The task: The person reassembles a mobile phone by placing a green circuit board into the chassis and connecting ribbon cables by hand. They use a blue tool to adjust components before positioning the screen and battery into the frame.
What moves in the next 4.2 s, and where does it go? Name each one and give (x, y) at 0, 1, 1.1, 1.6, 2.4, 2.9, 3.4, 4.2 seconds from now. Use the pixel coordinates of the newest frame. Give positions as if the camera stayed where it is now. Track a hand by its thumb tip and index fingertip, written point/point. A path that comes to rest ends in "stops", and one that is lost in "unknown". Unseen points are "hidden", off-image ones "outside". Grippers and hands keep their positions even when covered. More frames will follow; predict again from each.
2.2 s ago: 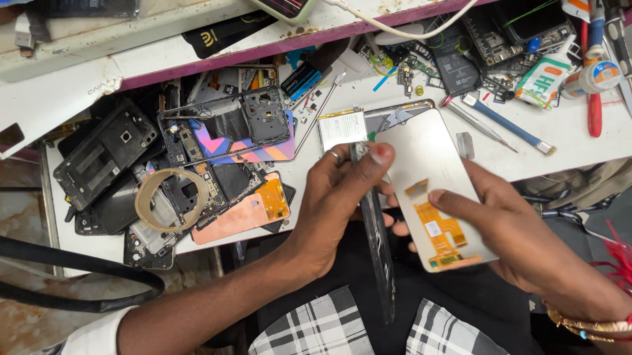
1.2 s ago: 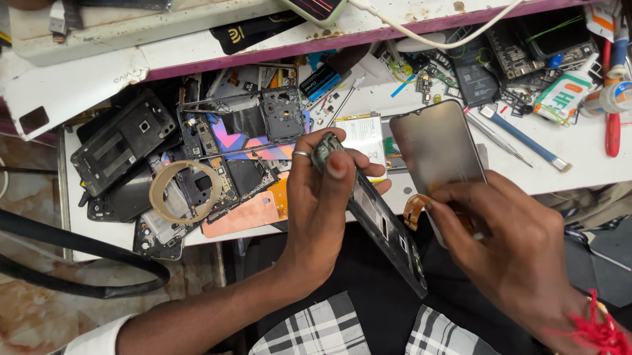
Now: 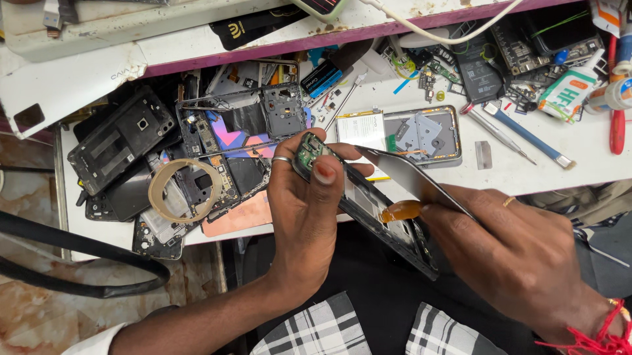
black phone chassis with green circuit board: (367, 207) (381, 217) (379, 217) (379, 216) (379, 203) stops
phone screen with orange ribbon cable: (420, 185) (398, 194) (395, 190) (393, 194) (428, 152) (444, 151) (472, 139) (492, 149)
left hand: (328, 168)/(327, 138) (357, 174)/(343, 154) (356, 173)/(342, 154) (359, 178)/(340, 153) (356, 225)/(334, 131) (366, 260)/(325, 128) (369, 269)/(327, 126) (373, 234)/(344, 137)
right hand: (434, 229)/(434, 212) (438, 242)/(407, 206) (438, 243)/(402, 204) (448, 258)/(393, 201) (447, 238)/(427, 172) (461, 229)/(444, 172) (483, 217)/(458, 161) (489, 196)/(584, 135)

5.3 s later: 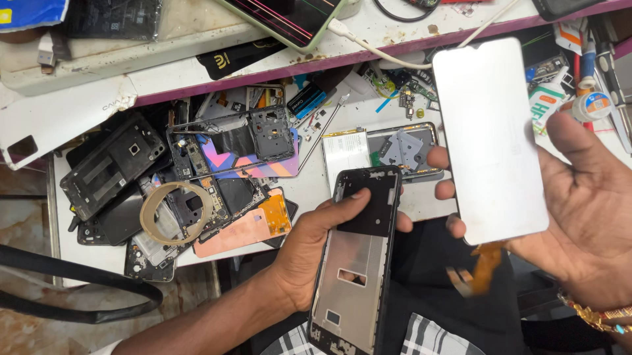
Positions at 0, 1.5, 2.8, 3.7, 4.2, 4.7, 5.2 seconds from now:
black phone chassis with green circuit board: (355, 258) (356, 218) (363, 224) (362, 222) (360, 223) (359, 218) (368, 219)
phone screen with orange ribbon cable: (490, 142) (432, 208) (424, 224) (410, 217) (405, 218) (412, 216) (409, 225)
left hand: (361, 190)/(391, 203) (310, 168)/(362, 167) (322, 174)/(362, 172) (326, 174)/(353, 176) (320, 173)/(365, 175) (310, 164)/(358, 168) (331, 171)/(351, 179)
right hand: (558, 111)/(457, 124) (422, 231)/(420, 186) (422, 250)/(408, 198) (398, 241)/(389, 187) (397, 245)/(389, 190) (410, 258)/(400, 180) (412, 256)/(398, 187)

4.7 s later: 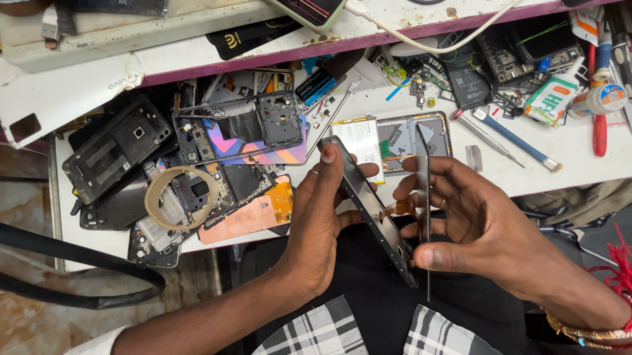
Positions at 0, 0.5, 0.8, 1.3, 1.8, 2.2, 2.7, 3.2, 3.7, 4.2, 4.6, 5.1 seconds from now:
black phone chassis with green circuit board: (370, 210) (379, 211) (381, 213) (382, 213) (384, 216) (386, 219) (386, 220) (388, 223) (389, 226) (390, 231) (391, 237) (410, 248)
phone screen with orange ribbon cable: (425, 209) (420, 218) (422, 214) (423, 215) (431, 201) (429, 202) (417, 212) (402, 223) (395, 226) (394, 231) (394, 237) (413, 244)
left hand: (324, 153)/(369, 160) (345, 161)/(361, 171) (349, 163)/(363, 171) (343, 162)/(364, 177) (350, 165)/(372, 178) (353, 168)/(376, 180) (356, 168)/(379, 180) (371, 180)/(387, 181) (374, 182)/(385, 181) (380, 190)/(392, 181) (390, 209)/(398, 182) (370, 215)/(410, 218)
right hand: (423, 251)/(411, 172) (424, 248)/(408, 180) (424, 239)/(409, 177) (425, 248)/(413, 181) (433, 222)/(418, 164) (429, 222)/(419, 165) (418, 233)/(407, 181) (403, 252)/(394, 179) (397, 262)/(389, 178) (394, 265)/(388, 182) (391, 276)/(395, 177) (391, 309)/(449, 194)

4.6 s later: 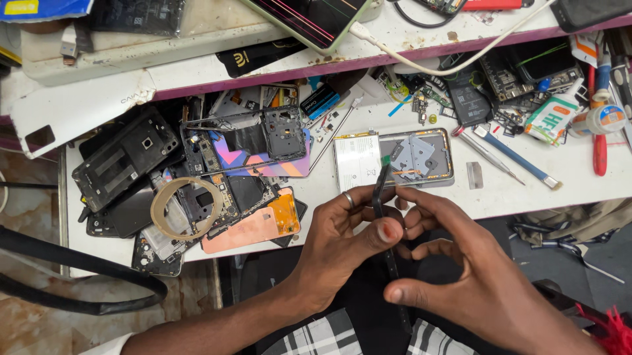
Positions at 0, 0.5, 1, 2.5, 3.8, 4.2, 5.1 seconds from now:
black phone chassis with green circuit board: (391, 254) (409, 266) (401, 245) (387, 255) (370, 248) (375, 257) (381, 259)
phone screen with orange ribbon cable: (394, 254) (413, 263) (403, 243) hidden hidden hidden hidden
left hand: (390, 228)/(399, 199) (370, 234)/(409, 236) (348, 179)/(393, 192) (320, 174)/(402, 195) (316, 173)/(390, 198) (332, 189)/(406, 219) (336, 208)/(403, 220)
right hand: (391, 293)/(395, 194) (390, 327)/(448, 214) (424, 246)/(450, 170) (396, 285)/(389, 258) (409, 285)/(400, 273) (404, 269)/(413, 249) (390, 270)/(395, 230)

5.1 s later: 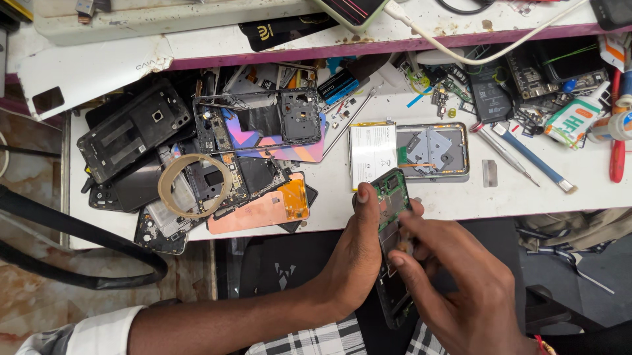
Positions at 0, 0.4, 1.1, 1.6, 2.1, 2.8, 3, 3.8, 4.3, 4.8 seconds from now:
black phone chassis with green circuit board: (393, 248) (398, 251) (397, 254) (397, 260) (398, 268) (397, 262) (397, 267) (399, 277) (395, 264) (393, 263)
left hand: (353, 193)/(416, 211) (357, 188)/(425, 211) (369, 194)/(427, 214) (379, 196)/(415, 238) (383, 204)/(424, 233) (363, 187)/(424, 227) (369, 192)/(429, 236) (392, 201)/(436, 237) (357, 177)/(412, 188) (355, 175)/(402, 185)
right hand: (401, 260)/(409, 221) (415, 245)/(414, 229) (413, 247)/(410, 228) (415, 248)/(412, 228) (419, 253)/(412, 235) (402, 260)/(411, 235) (398, 262)/(403, 234) (412, 269)/(407, 248) (430, 276)/(387, 236) (429, 277)/(383, 238)

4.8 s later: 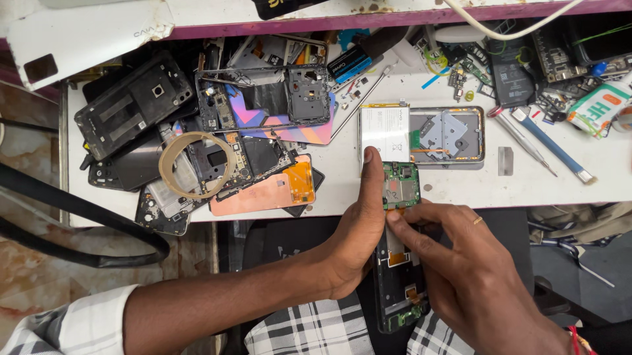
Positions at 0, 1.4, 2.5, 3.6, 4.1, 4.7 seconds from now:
black phone chassis with green circuit board: (400, 248) (399, 244) (397, 239) (379, 219) (374, 223) (369, 209)
left hand: (366, 156)/(412, 170) (371, 158)/(421, 169) (362, 155)/(423, 170) (332, 130)/(398, 161) (341, 136)/(401, 170) (317, 120)/(388, 155)
right hand: (436, 265)/(391, 222) (421, 254)/(396, 219) (420, 255)/(398, 218) (412, 296)/(400, 283) (398, 299)/(390, 283) (404, 274)/(410, 246)

